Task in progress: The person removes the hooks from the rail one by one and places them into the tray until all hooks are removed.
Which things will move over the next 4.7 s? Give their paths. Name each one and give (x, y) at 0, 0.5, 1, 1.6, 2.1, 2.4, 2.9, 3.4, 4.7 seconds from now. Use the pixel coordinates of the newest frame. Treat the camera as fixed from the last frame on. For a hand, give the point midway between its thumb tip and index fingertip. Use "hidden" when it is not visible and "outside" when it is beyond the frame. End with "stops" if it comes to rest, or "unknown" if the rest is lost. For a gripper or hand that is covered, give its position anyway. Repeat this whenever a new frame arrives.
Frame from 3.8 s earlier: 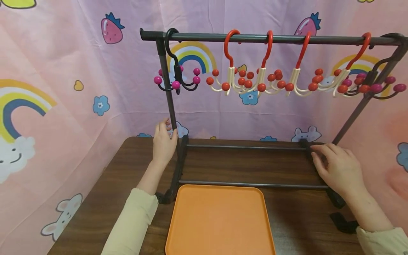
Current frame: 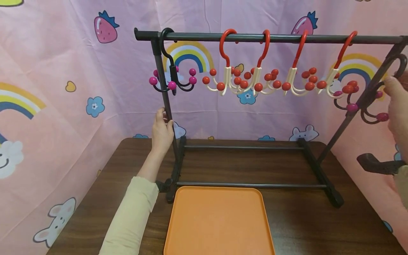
black hook with pink balls: (371, 97) (351, 115) (320, 137) (289, 154) (267, 173) (258, 186) (252, 194) (249, 198) (248, 199)
right hand: (386, 75) (363, 94) (327, 120) (290, 146) (267, 169) (257, 181) (251, 192) (247, 199) (309, 110)

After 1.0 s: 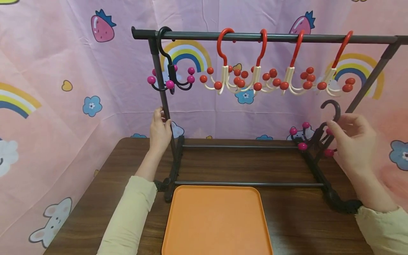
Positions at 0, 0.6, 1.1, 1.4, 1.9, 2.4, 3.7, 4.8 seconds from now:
black hook with pink balls: (317, 136) (286, 153) (265, 172) (256, 185) (250, 193) (247, 198) stops
right hand: (324, 119) (288, 145) (265, 168) (255, 181) (249, 191) (245, 198) (306, 109) (329, 48)

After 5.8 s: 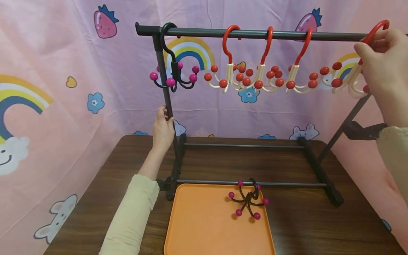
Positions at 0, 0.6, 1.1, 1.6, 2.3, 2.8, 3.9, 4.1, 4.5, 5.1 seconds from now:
red and cream hook: (354, 72) (356, 97) (333, 120) (312, 138) (277, 151) (259, 156) (231, 170) (228, 174) (224, 182) (222, 190)
right hand: (357, 40) (354, 66) (331, 96) (310, 118) (274, 139) (255, 144) (226, 160) (222, 165) (218, 172) (215, 182)

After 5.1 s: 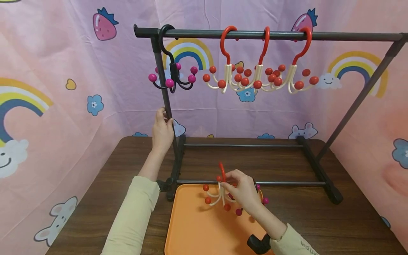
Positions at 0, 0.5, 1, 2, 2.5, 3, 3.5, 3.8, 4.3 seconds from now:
red and cream hook: (222, 190) (224, 196) stops
red and cream hook: (292, 72) (292, 72) (292, 72) (292, 72) (292, 72) (292, 71) (300, 68) (303, 69) (295, 98)
right hand: (215, 182) (217, 191) (220, 189) (289, 93) (303, 51) (295, 46) (297, 42) (299, 42) (292, 74)

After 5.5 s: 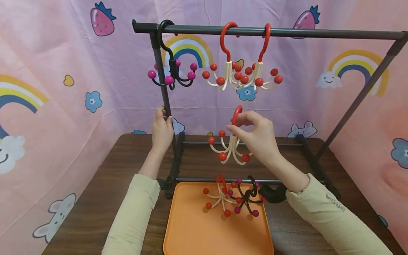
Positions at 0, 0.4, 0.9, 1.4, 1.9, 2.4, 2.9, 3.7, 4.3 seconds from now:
red and cream hook: (234, 141) (215, 152) (204, 163) (198, 176) (193, 188) (193, 193) (196, 194) stops
right hand: (224, 125) (205, 138) (192, 151) (186, 167) (183, 179) (185, 187) (188, 190) (204, 151) (251, 83)

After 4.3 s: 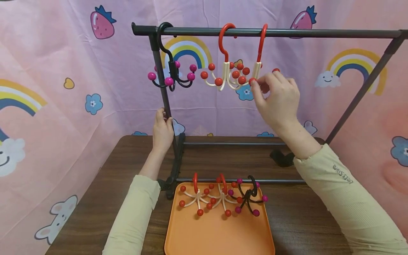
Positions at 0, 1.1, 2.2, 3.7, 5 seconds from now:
red and cream hook: (257, 69) (258, 70) (279, 101) (260, 199) (250, 222)
right hand: (250, 83) (250, 47) (276, 80) (258, 187) (246, 220)

